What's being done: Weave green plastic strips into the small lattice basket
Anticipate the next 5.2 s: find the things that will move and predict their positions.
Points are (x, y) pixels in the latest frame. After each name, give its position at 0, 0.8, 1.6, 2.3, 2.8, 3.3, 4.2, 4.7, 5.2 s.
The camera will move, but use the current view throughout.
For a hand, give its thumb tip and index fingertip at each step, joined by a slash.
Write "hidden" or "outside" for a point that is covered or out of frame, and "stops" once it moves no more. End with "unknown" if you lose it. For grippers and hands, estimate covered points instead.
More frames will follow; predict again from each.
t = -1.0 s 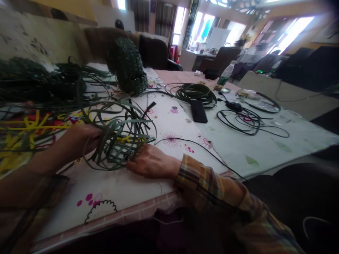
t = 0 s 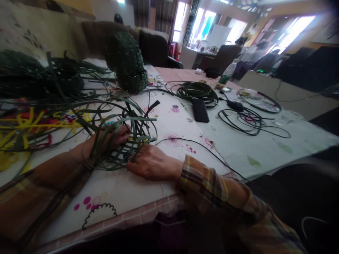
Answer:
small green lattice basket with yellow ties: (124, 141) (124, 141) (124, 142) (122, 141) (123, 142) (124, 142) (124, 142) (123, 140) (138, 116)
right hand: (131, 164)/(135, 168) (134, 162)/(135, 167) (133, 162)/(134, 167) (133, 162)/(133, 167) (134, 162)/(133, 168) (133, 164)/(132, 168) (132, 163)/(132, 168) (127, 164)/(131, 166) (148, 122)/(157, 132)

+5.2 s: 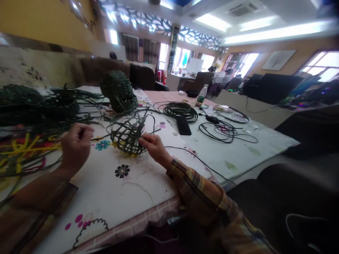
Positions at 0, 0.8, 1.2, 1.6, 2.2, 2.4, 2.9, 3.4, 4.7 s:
small green lattice basket with yellow ties: (129, 135) (135, 131) (137, 131) (136, 132) (137, 131) (137, 130) (141, 127) (140, 128) (138, 129)
left hand: (91, 131)/(92, 133) (120, 136)/(121, 135) (120, 137)/(120, 137) (119, 137)/(118, 140) (122, 138)/(118, 139) (114, 134)/(110, 134) (111, 134)/(109, 135) (126, 140)/(124, 144) (127, 145)/(127, 145)
right hand: (137, 139)/(145, 147) (147, 128)/(152, 135) (150, 124)/(155, 133) (149, 126)/(154, 134) (149, 125)/(155, 134) (152, 123)/(157, 132) (157, 121)/(162, 130) (155, 123)/(160, 132) (154, 123)/(159, 132)

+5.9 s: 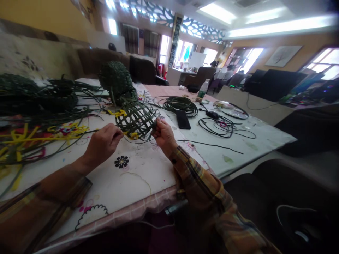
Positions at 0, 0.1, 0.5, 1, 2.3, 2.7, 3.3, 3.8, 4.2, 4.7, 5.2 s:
small green lattice basket with yellow ties: (138, 121) (138, 120) (137, 121) (136, 123) (136, 123) (143, 116) (135, 124) (133, 127) stops
left hand: (122, 134)/(119, 138) (123, 134)/(119, 138) (124, 135)/(124, 137) (124, 135)/(121, 140) (119, 130)/(116, 131) (68, 115)/(57, 110) (112, 129)/(108, 123) (110, 128)/(110, 131) (113, 131)/(115, 132) (117, 133)/(117, 135) (118, 136)/(115, 136)
right hand: (154, 116)/(159, 124) (154, 116)/(159, 125) (153, 116)/(158, 125) (151, 116)/(156, 126) (152, 116)/(157, 125) (162, 114)/(165, 121) (151, 116)/(155, 125) (151, 117)/(157, 126) (154, 117)/(159, 126) (151, 117)/(158, 127) (150, 118)/(156, 128)

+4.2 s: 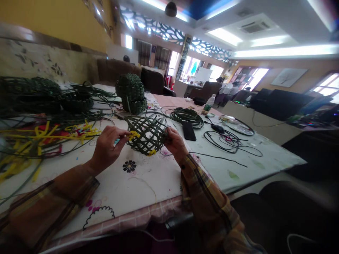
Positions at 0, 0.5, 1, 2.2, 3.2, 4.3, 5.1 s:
right hand: (164, 126)/(168, 135) (162, 126)/(167, 136) (161, 127)/(166, 137) (160, 130)/(161, 137) (161, 127)/(166, 136) stops

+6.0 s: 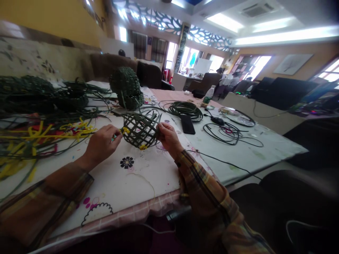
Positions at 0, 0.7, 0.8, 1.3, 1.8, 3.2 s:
small green lattice basket with yellow ties: (141, 129) (148, 124) (147, 124) (141, 129) (139, 131) (139, 131)
right hand: (156, 122)/(160, 131) (163, 117)/(168, 125) (162, 117)/(166, 126) (155, 122)/(161, 131) (153, 124)/(157, 133) (155, 125)/(158, 133)

